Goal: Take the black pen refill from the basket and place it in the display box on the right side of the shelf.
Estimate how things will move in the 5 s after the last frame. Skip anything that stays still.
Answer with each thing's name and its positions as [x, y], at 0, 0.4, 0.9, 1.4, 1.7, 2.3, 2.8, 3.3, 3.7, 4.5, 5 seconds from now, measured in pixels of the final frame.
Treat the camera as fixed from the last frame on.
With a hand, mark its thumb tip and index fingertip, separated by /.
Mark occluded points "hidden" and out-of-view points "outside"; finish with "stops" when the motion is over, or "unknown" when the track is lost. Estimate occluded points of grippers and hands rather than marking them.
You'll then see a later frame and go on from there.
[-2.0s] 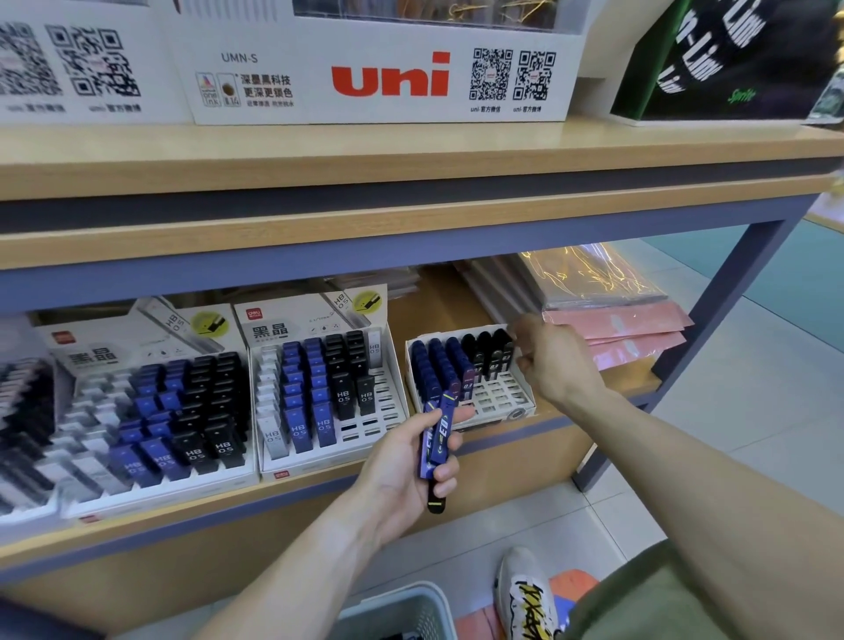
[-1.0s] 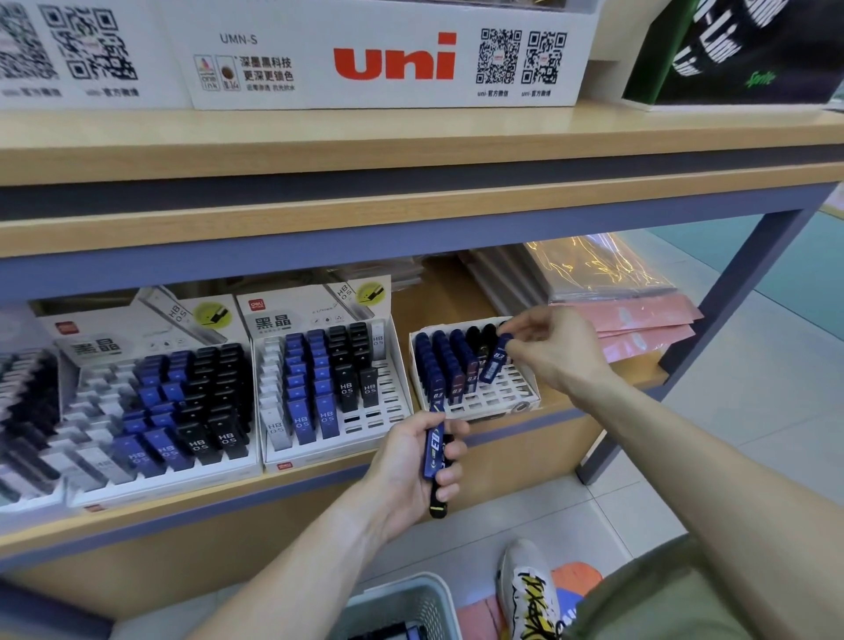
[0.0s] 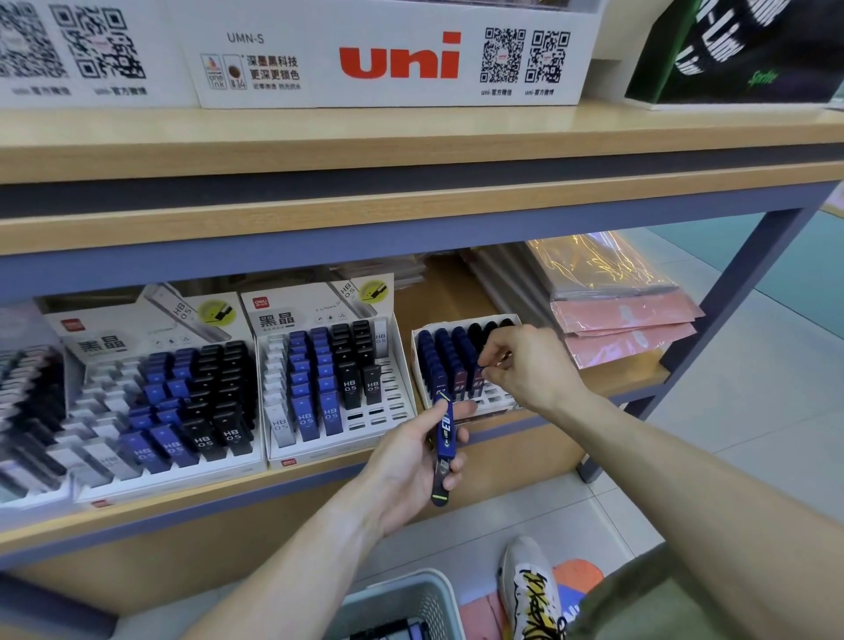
blue refill case: [446, 428] [451, 437] [459, 427] [460, 394] [447, 390] [446, 392] [443, 396] hidden hidden hidden hidden
black refill case: [440, 480] [440, 490] [429, 479] [423, 475] [420, 476] [420, 460] [435, 449] [446, 421] [466, 400] [515, 342] [516, 348]
left hand: [449, 405]/[478, 412] [458, 408]/[482, 422] [477, 423]/[475, 420] [438, 442]/[455, 421] [420, 453]/[441, 421] [428, 438]/[428, 425] [433, 431]/[427, 418] [434, 413]/[434, 416] [454, 415]/[464, 413] [464, 415]/[477, 390] [464, 426]/[479, 391]
right hand: [491, 373]/[483, 369] [457, 393]/[457, 395] [470, 402]/[460, 386] [469, 373]/[464, 361] [456, 375]/[446, 364] [456, 369]/[446, 358] [449, 380]/[446, 373] [459, 432]/[433, 413] [478, 381]/[481, 358] [539, 330]/[535, 318] [531, 340]/[520, 331]

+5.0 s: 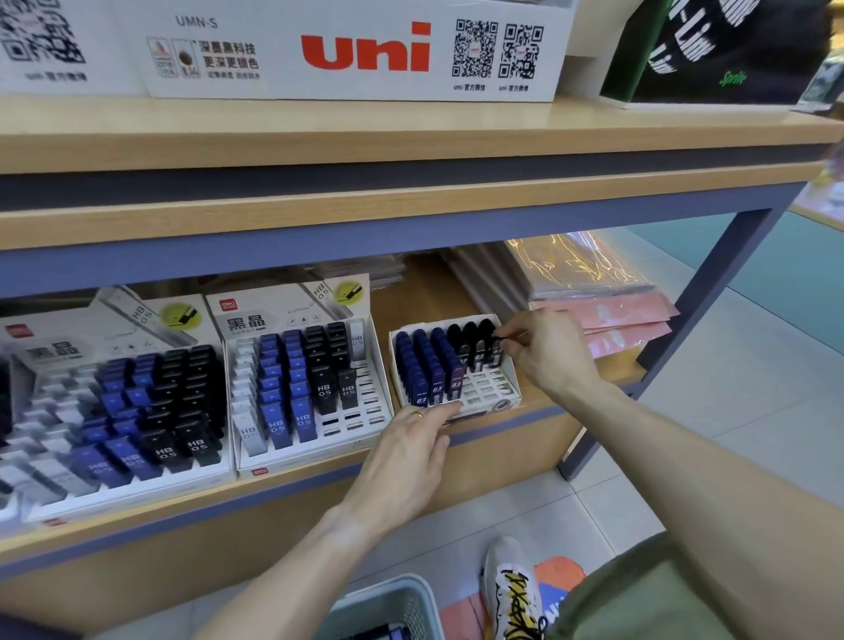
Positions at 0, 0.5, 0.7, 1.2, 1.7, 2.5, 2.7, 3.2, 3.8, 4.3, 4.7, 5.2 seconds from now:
left hand: [442, 430]/[457, 393] [441, 429]/[455, 393] [440, 430]/[455, 394] [441, 432]/[455, 395] [436, 445]/[452, 404] outside outside outside outside outside outside outside
right hand: [510, 341]/[499, 332] [504, 344]/[495, 337] [515, 338]/[503, 332] [512, 343]/[500, 337] [508, 351]/[500, 335] outside outside outside outside outside outside outside

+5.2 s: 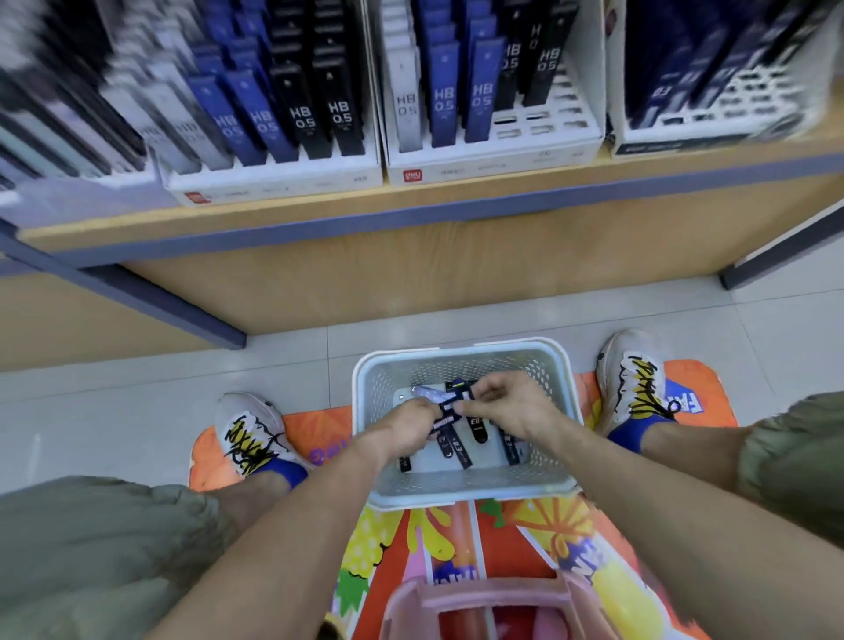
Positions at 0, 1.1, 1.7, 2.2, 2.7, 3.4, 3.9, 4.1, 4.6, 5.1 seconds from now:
blue refill case: hidden hidden [477, 348] [476, 338] [517, 283] outside outside [799, 6] [727, 49] [711, 68]
blue refill case: hidden hidden hidden hidden [493, 280] outside [636, 73] [640, 95] [642, 121] [643, 130]
black refill case: [451, 402] [461, 360] [451, 352] [454, 337] [461, 279] outside [596, 57] [597, 82] [602, 101] [603, 105]
black refill case: hidden hidden hidden hidden [473, 336] outside [615, 64] [621, 84] [624, 106] [624, 116]
left hand: [436, 409]/[443, 415] [485, 404]/[487, 386] [477, 402]/[481, 365] [483, 371]/[483, 355] [499, 305]/[500, 300] outside/[642, 8] [641, 104]/[654, 112] [629, 124]/[654, 127] [634, 140]/[660, 146] [640, 144]/[666, 152]
right hand: [454, 410]/[469, 404] [457, 358]/[463, 326] [466, 361]/[462, 327] [482, 347]/[474, 313] [532, 276]/[519, 242] outside outside outside [743, 42]/[772, 2] [719, 63]/[742, 46]

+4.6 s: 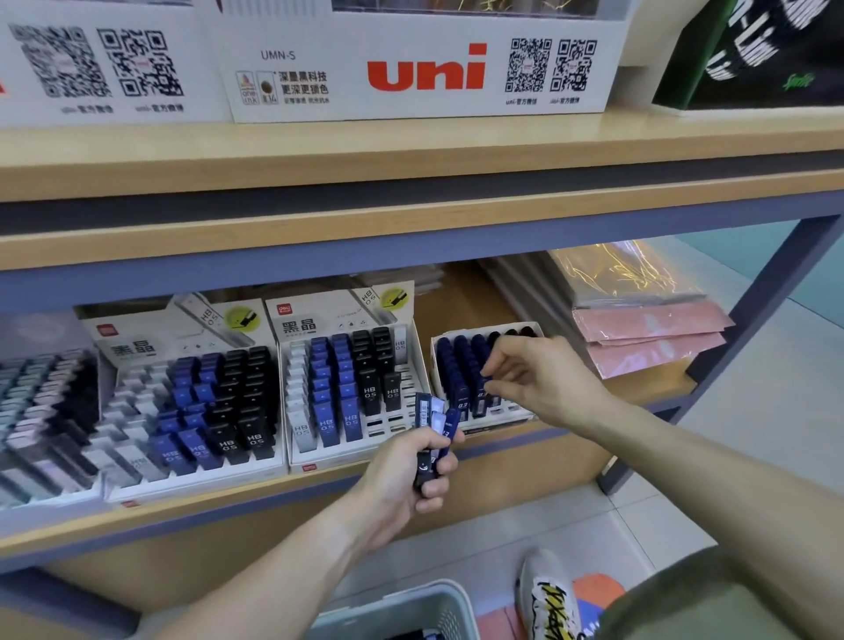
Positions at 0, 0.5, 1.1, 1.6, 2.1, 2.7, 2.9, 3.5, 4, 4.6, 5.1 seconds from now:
blue refill case: [448, 430] [451, 434] [458, 447] [464, 425] [500, 392] [504, 390] [501, 391] [501, 395] [505, 385] [512, 379] [510, 391]
black refill case: [423, 420] [426, 421] [433, 424] [414, 422] [421, 429] [425, 429] [429, 427] [436, 431] [436, 430] [442, 431] [456, 434]
black refill case: [437, 422] [439, 426] [446, 429] [425, 427] [432, 433] [439, 434] [443, 433] [451, 435] [451, 434] [457, 436] [468, 437]
left hand: [445, 443]/[464, 443] [449, 446]/[470, 444] [456, 447]/[470, 443] [448, 442]/[456, 428] [451, 448]/[461, 440] [459, 445]/[465, 451] [462, 444]/[469, 450] [470, 448]/[477, 457] [469, 448]/[476, 456] [472, 449]/[481, 437] [481, 455]/[479, 455]
right hand: [490, 389]/[490, 378] [485, 394]/[490, 390] [461, 427]/[465, 413] [486, 410]/[480, 380] [515, 374]/[514, 358] [517, 386]/[508, 377] [513, 389]/[507, 381] [500, 393]/[506, 381] [511, 371]/[517, 365] [526, 369]/[520, 352] [529, 381]/[507, 379]

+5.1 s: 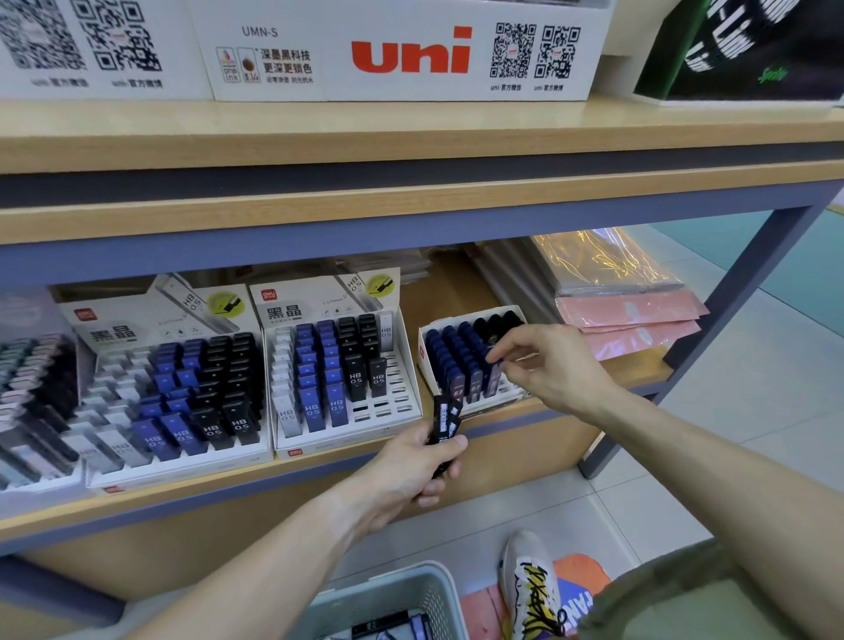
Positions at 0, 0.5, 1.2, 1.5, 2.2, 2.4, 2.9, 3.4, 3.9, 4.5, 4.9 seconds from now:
black refill case: [440, 418] [435, 420] [430, 408] [439, 409] [457, 412] [472, 395] [477, 392] [495, 376] [510, 347] [483, 354] [486, 356]
black refill case: [452, 421] [441, 422] [435, 412] [442, 414] [447, 418] [447, 410] [425, 391] [431, 398] [441, 406] [448, 406] [452, 405]
left hand: [464, 438]/[463, 438] [450, 433]/[454, 416] [456, 423]/[456, 429] [445, 427]/[459, 431] [466, 419]/[479, 425] [464, 403]/[478, 423] [446, 390]/[439, 404] [423, 384]/[461, 399] [442, 395]/[464, 399] [450, 392]/[467, 395] [451, 396]/[469, 402]
right hand: [512, 366]/[490, 364] [501, 371]/[492, 363] [536, 393]/[527, 367] [528, 399]/[514, 378] [457, 387]/[469, 383] [468, 386]/[473, 371] [478, 396]/[470, 371] [488, 367]/[478, 339] [517, 335]/[513, 319] [492, 349]/[481, 339] [493, 348]/[485, 334]

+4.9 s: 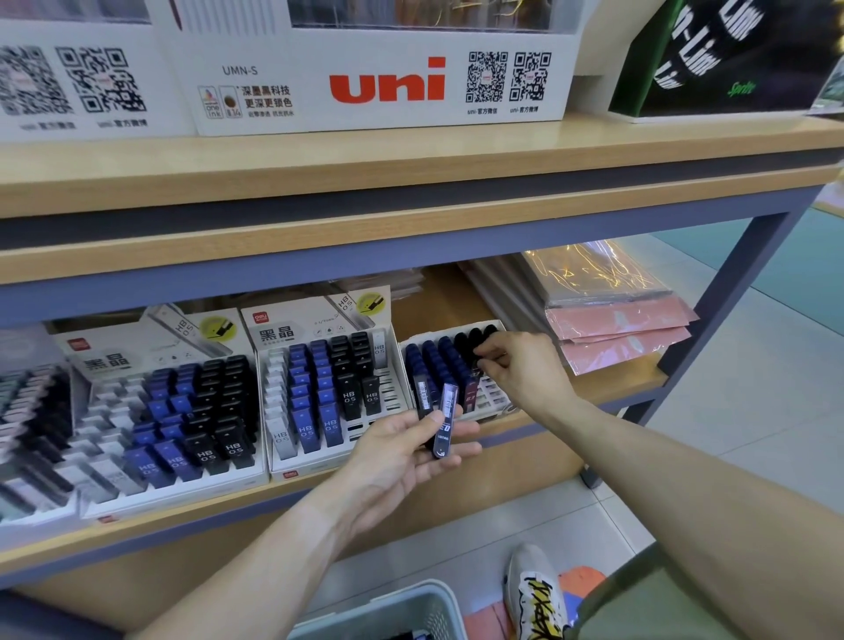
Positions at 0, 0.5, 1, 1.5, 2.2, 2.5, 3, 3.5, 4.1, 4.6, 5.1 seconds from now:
black refill case: [444, 421] [444, 422] [457, 405] [499, 356] [491, 366] [494, 366] [491, 359] [491, 365] hidden hidden hidden
black refill case: [425, 401] [420, 398] [423, 414] [434, 415] [444, 415] [448, 416] [445, 417] [448, 415] [441, 398] [443, 407] [520, 346]
left hand: [443, 413]/[462, 417] [441, 408]/[462, 418] [433, 399]/[460, 413] [446, 416]/[464, 416] [449, 414]/[461, 422] [452, 416]/[447, 409] [449, 418]/[444, 411] [453, 418]/[448, 404] [440, 408]/[435, 387] [441, 390]/[434, 376] [444, 403]/[454, 356]
right hand: [485, 361]/[477, 348] [457, 417]/[436, 401] [459, 414]/[457, 397] [509, 345]/[507, 329] [501, 367]/[498, 360] [503, 366]/[502, 366] [506, 360]/[496, 339] [505, 356]/[495, 343] [451, 384]/[450, 378] [445, 387]/[443, 365] [535, 344]/[525, 330]

